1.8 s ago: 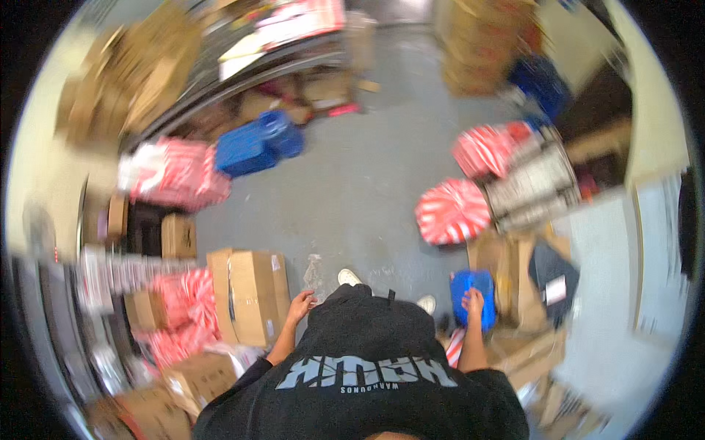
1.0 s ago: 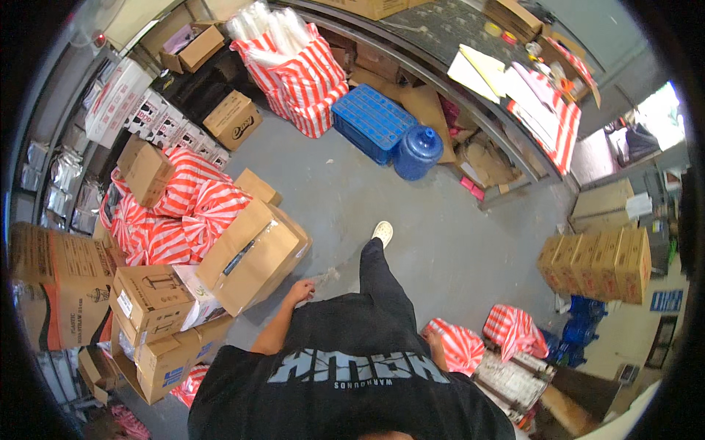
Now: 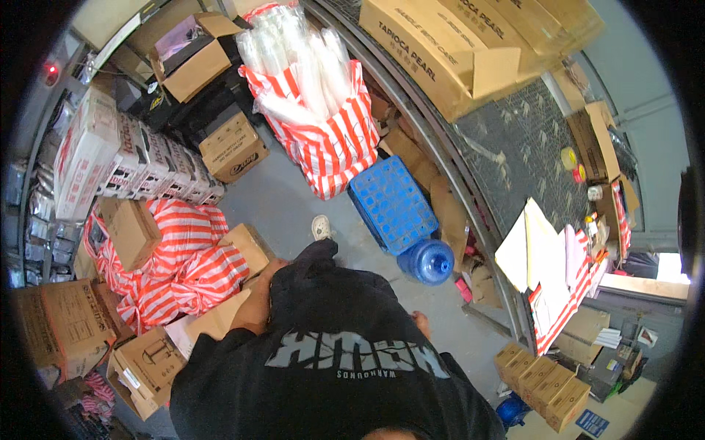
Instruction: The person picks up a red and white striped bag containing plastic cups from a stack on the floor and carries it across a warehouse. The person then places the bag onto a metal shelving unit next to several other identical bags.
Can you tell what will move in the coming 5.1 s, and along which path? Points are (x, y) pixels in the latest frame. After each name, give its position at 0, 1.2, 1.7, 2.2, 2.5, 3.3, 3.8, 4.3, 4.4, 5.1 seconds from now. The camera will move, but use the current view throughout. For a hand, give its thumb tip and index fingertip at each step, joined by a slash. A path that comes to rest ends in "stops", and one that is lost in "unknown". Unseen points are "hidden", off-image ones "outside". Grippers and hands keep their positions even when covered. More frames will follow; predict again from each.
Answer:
red and white striped bag of plastic cups: (316, 123) (330, 129) (340, 123) (339, 124) (342, 125) (330, 137) (330, 176) (337, 257) (341, 274) (362, 376)
left hand: (289, 264)/(289, 269) (290, 120)/(280, 118) (321, 89)/(319, 85) (304, 114)/(295, 102) (294, 121)/(294, 122) (275, 118)/(278, 123) (258, 168)/(269, 168) (329, 331)/(339, 322) (347, 349)/(354, 340) (385, 433)/(381, 422)
right hand: (415, 312)/(413, 310) (340, 145)/(337, 133) (326, 150)/(326, 138) (308, 145)/(307, 134) (364, 77)/(368, 80) (376, 90)/(373, 95) (384, 115)/(387, 124) (358, 204)/(368, 205) (355, 228)/(363, 227) (326, 407)/(328, 397)

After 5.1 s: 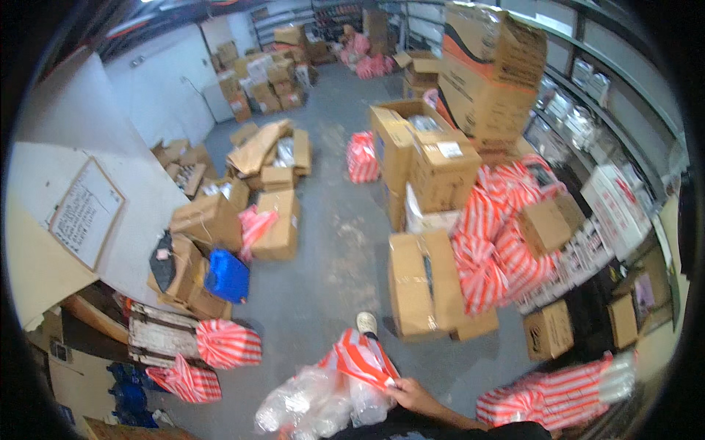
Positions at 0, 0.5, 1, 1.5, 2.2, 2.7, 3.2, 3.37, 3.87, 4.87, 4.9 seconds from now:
red and white striped bag of plastic cups: (331, 390) (321, 265) (343, 190) (338, 137) (330, 97) (332, 88) (327, 74) (328, 73) (341, 67) (343, 51) (344, 51)
left hand: (282, 403)/(293, 402) (277, 300)/(284, 310) (303, 204)/(308, 213) (307, 142)/(309, 150) (308, 100)/(308, 100) (315, 92)/(314, 93) (314, 72)/(316, 74) (317, 71)/(318, 74) (327, 69)/(327, 70) (337, 50)/(337, 52) (337, 50)/(338, 52)
right hand: (387, 390)/(390, 393) (372, 259)/(374, 269) (388, 192)/(385, 198) (372, 135)/(371, 140) (350, 98)/(348, 100) (345, 86)/(342, 87) (335, 78)/(333, 79) (336, 76)/(334, 76) (349, 67)/(346, 67) (348, 53)/(346, 54) (348, 53)/(347, 54)

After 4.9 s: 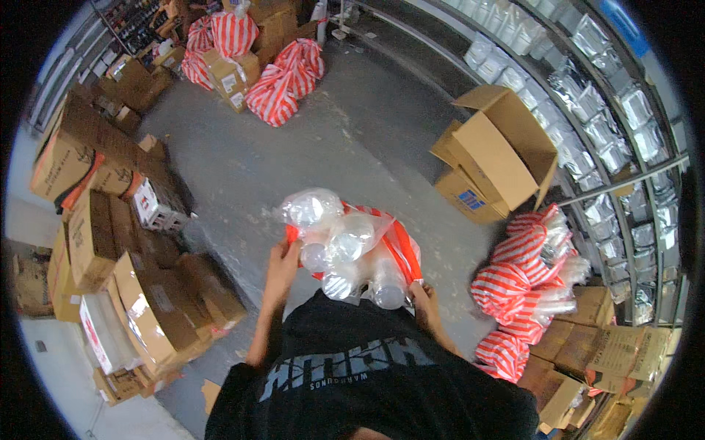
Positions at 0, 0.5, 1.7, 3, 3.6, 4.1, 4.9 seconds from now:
red and white striped bag of plastic cups: (352, 249) (318, 117) (340, 7) (384, 36) (382, 36) (379, 30) (383, 42)
left hand: (296, 241)/(302, 241) (266, 123)/(272, 131) outside (370, 26)/(370, 28) (367, 24)/(366, 28) (358, 19)/(355, 24) (383, 29)/(381, 33)
right hand: (413, 282)/(411, 292) (370, 135)/(364, 142) (367, 24)/(359, 22) (409, 43)/(403, 45) (403, 44)/(398, 46) (399, 38)/(394, 40) (410, 48)/(409, 53)

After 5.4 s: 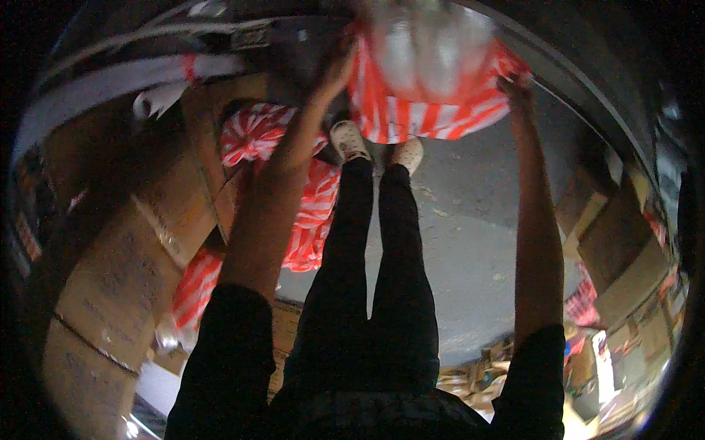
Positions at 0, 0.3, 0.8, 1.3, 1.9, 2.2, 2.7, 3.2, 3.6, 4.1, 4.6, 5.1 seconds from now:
red and white striped bag of plastic cups: (430, 77) (419, 70) (426, 73) (430, 76) (432, 73) (423, 76) (441, 80) (436, 81) (426, 70) (419, 65) stops
small knotted red and white striped bag: (260, 133) (260, 133) (267, 138) (266, 129) (260, 77) (252, 75) stops
knotted red and white striped bag: (312, 196) (312, 196) (312, 196) (312, 196) (312, 196) (312, 196) (312, 196) (289, 185) (277, 184) (274, 184) (274, 190) (252, 157)
left hand: (355, 45)/(354, 35) (317, 120)/(306, 109) (257, 155)/(259, 143) (244, 135)/(243, 125) (232, 82)/(230, 57) (230, 134)/(217, 119) (284, 221)/(274, 211) (252, 214)/(254, 208) (303, 226)/(281, 205) (295, 202)/(295, 202) (249, 231)/(257, 232) (226, 201)/(235, 199)
right hand: (497, 76)/(503, 72) (503, 80)/(506, 71) (529, 99)/(527, 85) (531, 123)/(525, 117) (524, 128)/(523, 125) (517, 112)/(517, 115) (533, 120)/(535, 121) (522, 123)/(523, 125) (513, 128)/(516, 128) (496, 124)/(501, 121) stops

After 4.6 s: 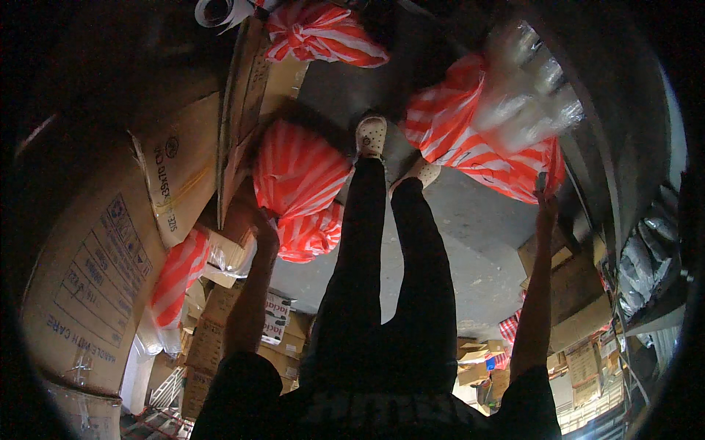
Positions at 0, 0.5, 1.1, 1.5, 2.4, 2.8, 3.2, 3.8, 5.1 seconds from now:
knotted red and white striped bag: (300, 170) (311, 133) (327, 87) (338, 104) stops
knotted red and white striped bag: (308, 235) (308, 235) (308, 235) (305, 227) (294, 234) (298, 236) (307, 223) (313, 202) (310, 191)
left hand: (257, 210)/(265, 213) (261, 175)/(268, 175) (277, 97)/(275, 92) (282, 247)/(265, 247) (278, 261)/(277, 258) (300, 278)/(296, 281) (297, 285)/(294, 292) (269, 253)/(273, 259) (450, 59)/(443, 49)
right hand: (540, 191)/(540, 189) (539, 194)/(538, 191) (538, 191)/(537, 189) (546, 201)/(550, 192) (545, 195)/(547, 184) (547, 193)/(548, 184) (548, 194)/(549, 190) (546, 205)/(545, 197) (542, 177)/(535, 182)

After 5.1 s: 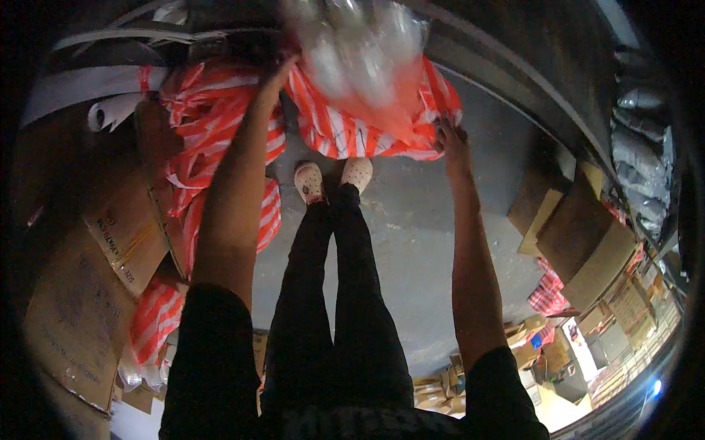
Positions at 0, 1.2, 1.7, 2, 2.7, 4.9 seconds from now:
left hand: (290, 55)/(289, 51) (291, 19)/(287, 24) (260, 44)/(267, 45) (251, 188)/(253, 168) (464, 265)/(458, 248) (565, 416)/(566, 417)
right hand: (444, 117)/(439, 128) (464, 94)/(472, 85) (475, 198)/(482, 192) (384, 346)/(377, 346) (329, 373)/(325, 366) (501, 436)/(496, 436)

